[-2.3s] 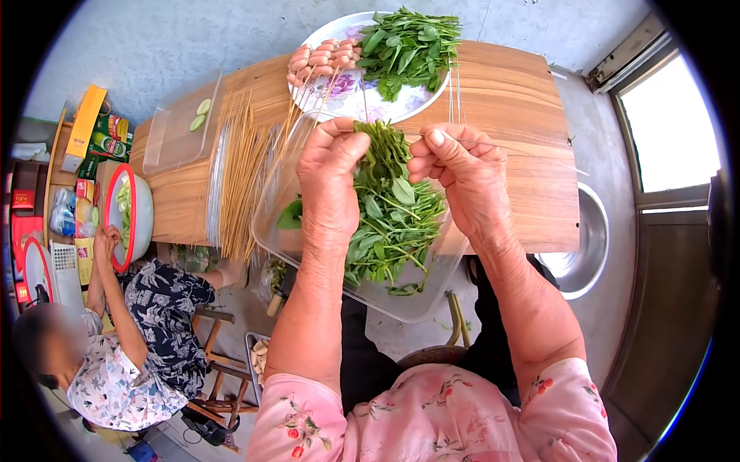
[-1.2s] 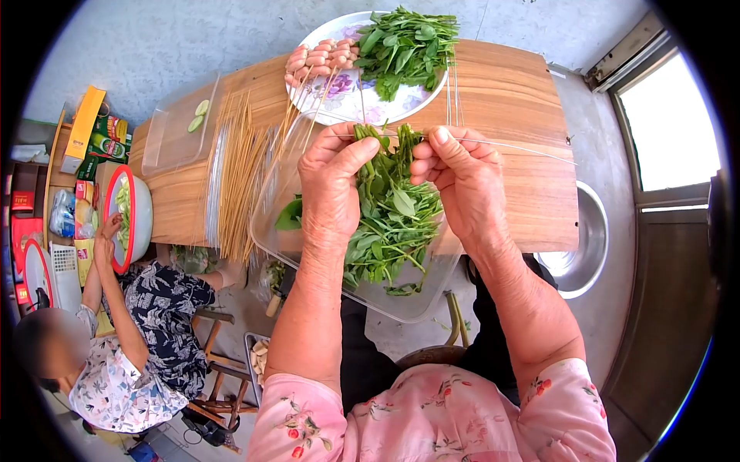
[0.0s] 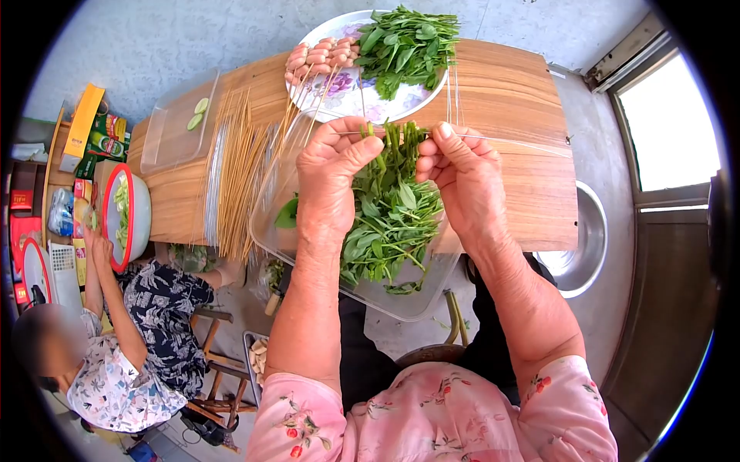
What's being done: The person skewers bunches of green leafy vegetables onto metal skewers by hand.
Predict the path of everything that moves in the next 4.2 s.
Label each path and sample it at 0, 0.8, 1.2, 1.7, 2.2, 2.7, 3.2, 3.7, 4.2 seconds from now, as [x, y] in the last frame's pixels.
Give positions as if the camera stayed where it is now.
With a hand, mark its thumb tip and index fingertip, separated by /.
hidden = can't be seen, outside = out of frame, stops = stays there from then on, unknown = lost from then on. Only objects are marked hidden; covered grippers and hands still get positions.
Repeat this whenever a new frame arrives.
metal skewer with leafy greens: [393, 150] [397, 154] [402, 155] [408, 156] [409, 161] [401, 169] [419, 187] [505, 164] [505, 171]
left hand: [377, 138]/[369, 124] [374, 143]/[370, 132] [375, 143]/[371, 132] [383, 144]/[378, 134] [391, 149]/[386, 139] [367, 152]/[362, 141] [397, 160]/[396, 152] [400, 200]/[406, 195] [409, 206]/[410, 209]
right hand: [443, 127]/[431, 131] [418, 149]/[420, 134] [429, 146]/[425, 133] [423, 150]/[420, 136] [419, 156]/[418, 141] [407, 188]/[420, 135] [431, 159]/[414, 151] [544, 124]/[511, 118] [537, 131]/[506, 130]

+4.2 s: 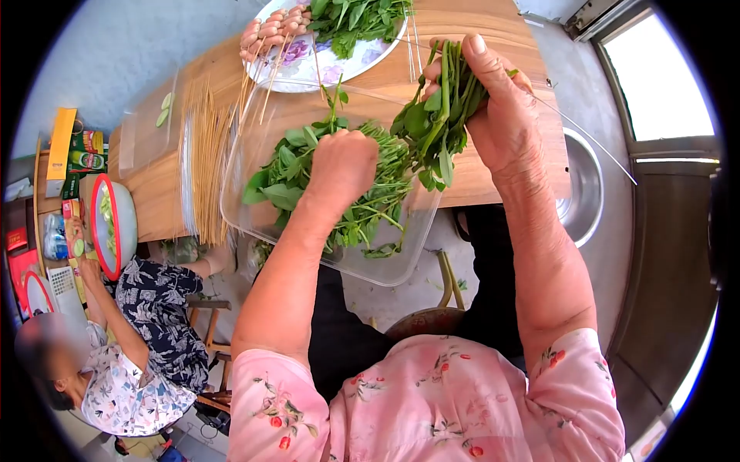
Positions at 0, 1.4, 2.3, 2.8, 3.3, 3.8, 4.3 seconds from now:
metal skewer with leafy greens: [449, 92] [360, 117] [395, 85] [419, 81] [424, 84] [394, 100] [377, 102]
leafy green stem: [372, 156] [311, 127] hidden hidden hidden hidden hidden
small green sprig: [334, 102] [334, 102] [334, 102] [334, 102] [347, 97] [300, 94] [281, 99]
left hand: [366, 158]/[368, 161] [298, 100]/[304, 98] [286, 98]/[289, 95] [342, 125]/[345, 113] [356, 120]/[347, 110] [317, 93]/[313, 84] [309, 91]/[311, 84]
right hand: [476, 40]/[443, 49] [350, 85]/[342, 91] [423, 38]/[394, 58] [452, 31]/[421, 47] [455, 35]/[425, 53] [410, 52]/[391, 75] [374, 64]/[372, 84]

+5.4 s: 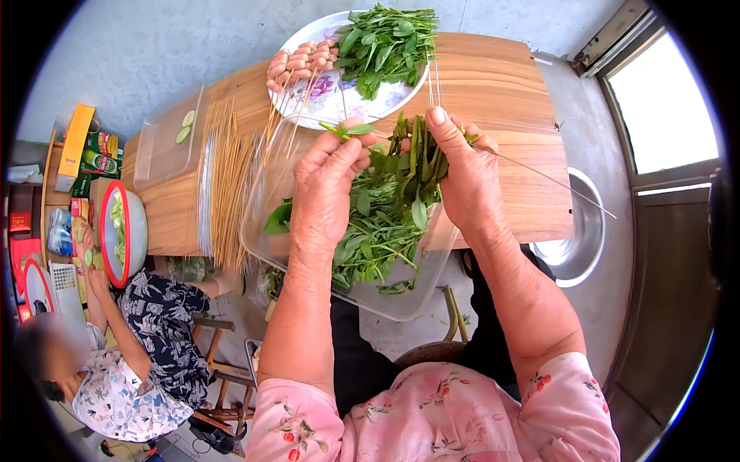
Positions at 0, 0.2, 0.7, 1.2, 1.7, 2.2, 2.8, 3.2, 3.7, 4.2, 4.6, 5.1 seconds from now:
metal skewer with leafy greens: [419, 150] [417, 152] [411, 160] [409, 161] [439, 147] [464, 146] [472, 139] [436, 159] [418, 173] [412, 171] [408, 171] [406, 171]
small green sprig: [346, 131] [340, 127] [364, 132] [365, 131] [412, 122] hidden hidden hidden hidden hidden hidden hidden
long leafy green stem: hidden hidden hidden hidden hidden hidden [400, 210] [356, 199] [350, 195] [360, 203] stops
left hand: [356, 141]/[362, 125] [351, 136]/[354, 118] [361, 143]/[368, 138] [368, 147]/[365, 138] [361, 147]/[355, 135] [400, 228]/[395, 227] [391, 209]/[391, 207] [361, 158]/[363, 150] [350, 145]/[363, 139] stops
right hand: [435, 112]/[421, 124] [433, 114]/[419, 126] [413, 130]/[407, 140] [412, 129]/[402, 138] [470, 97]/[446, 110] [504, 88]/[474, 97] [511, 93]/[478, 100] [456, 112]/[439, 125] [423, 131]/[412, 142] [414, 135]/[408, 141] [408, 136]/[403, 148] [407, 135]/[399, 148]

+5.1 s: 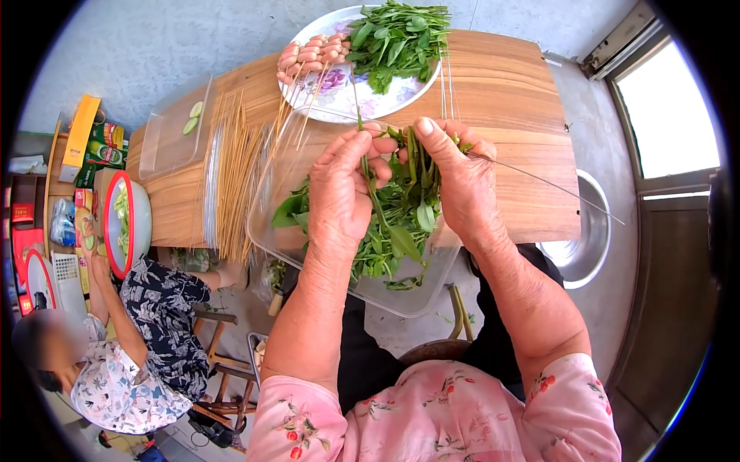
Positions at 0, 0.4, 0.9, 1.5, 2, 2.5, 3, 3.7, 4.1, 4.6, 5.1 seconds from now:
metal skewer with leafy greens: [419, 159] [420, 160] [420, 160] [420, 158] [422, 158] [421, 159] [414, 162] [403, 151] stops
right hand: [421, 123]/[412, 136] [421, 128]/[415, 138] [421, 131]/[415, 140] [424, 126]/[416, 135] [431, 116]/[420, 124] [428, 120]/[417, 132] [430, 119]/[413, 130] [413, 128]/[405, 120] [403, 140]/[402, 127] [405, 136]/[404, 123] [406, 136]/[406, 122]

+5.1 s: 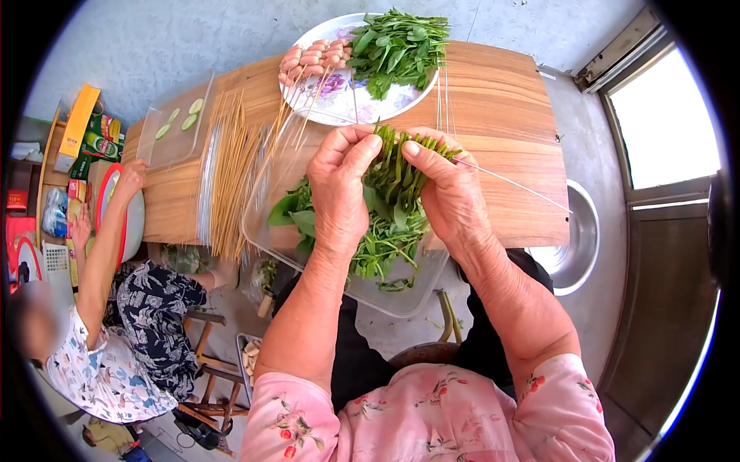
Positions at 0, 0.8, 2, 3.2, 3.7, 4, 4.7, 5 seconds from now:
metal skewer with leafy greens: [402, 162] [381, 163] [354, 62] [406, 52] stops
left hand: [374, 138]/[376, 133] [332, 143]/[334, 136] [308, 147]/[311, 133] [306, 146]/[308, 140] [294, 289]/[286, 270] [256, 294]/[259, 286] [314, 326]/[318, 323] [332, 333]/[335, 329]
right hand: [412, 147]/[411, 134] [436, 214]/[435, 195] [443, 115]/[439, 110] [491, 147]/[487, 143] [524, 237]/[519, 231] [510, 256]/[504, 247] [467, 294]/[462, 289] [451, 299]/[447, 296]

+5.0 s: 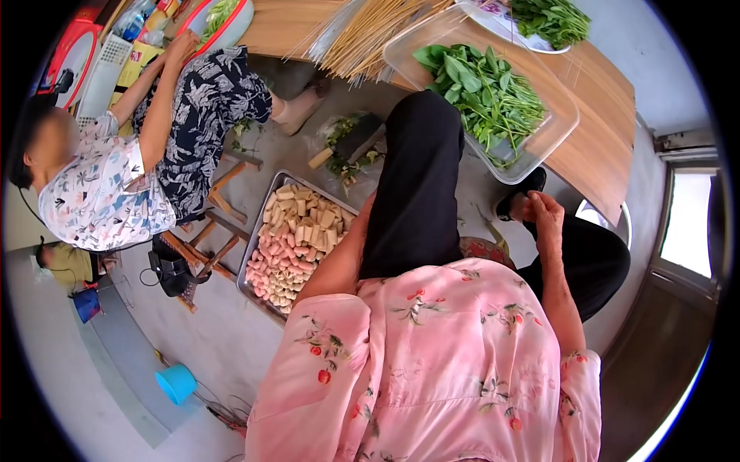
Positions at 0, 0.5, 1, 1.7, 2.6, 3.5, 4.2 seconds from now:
left hand: [402, 188]/[403, 189] [387, 187]/[389, 187] [375, 193]/[377, 194] [375, 193]/[377, 195] [393, 191]/[394, 193] [368, 89]/[369, 94] [389, 88]/[387, 92]
right hand: [533, 194]/[527, 193] [524, 187]/[519, 186] [492, 208]/[490, 207] [498, 222]/[496, 218] [519, 172]/[523, 164] [540, 204]/[535, 202] [531, 204]/[528, 203]

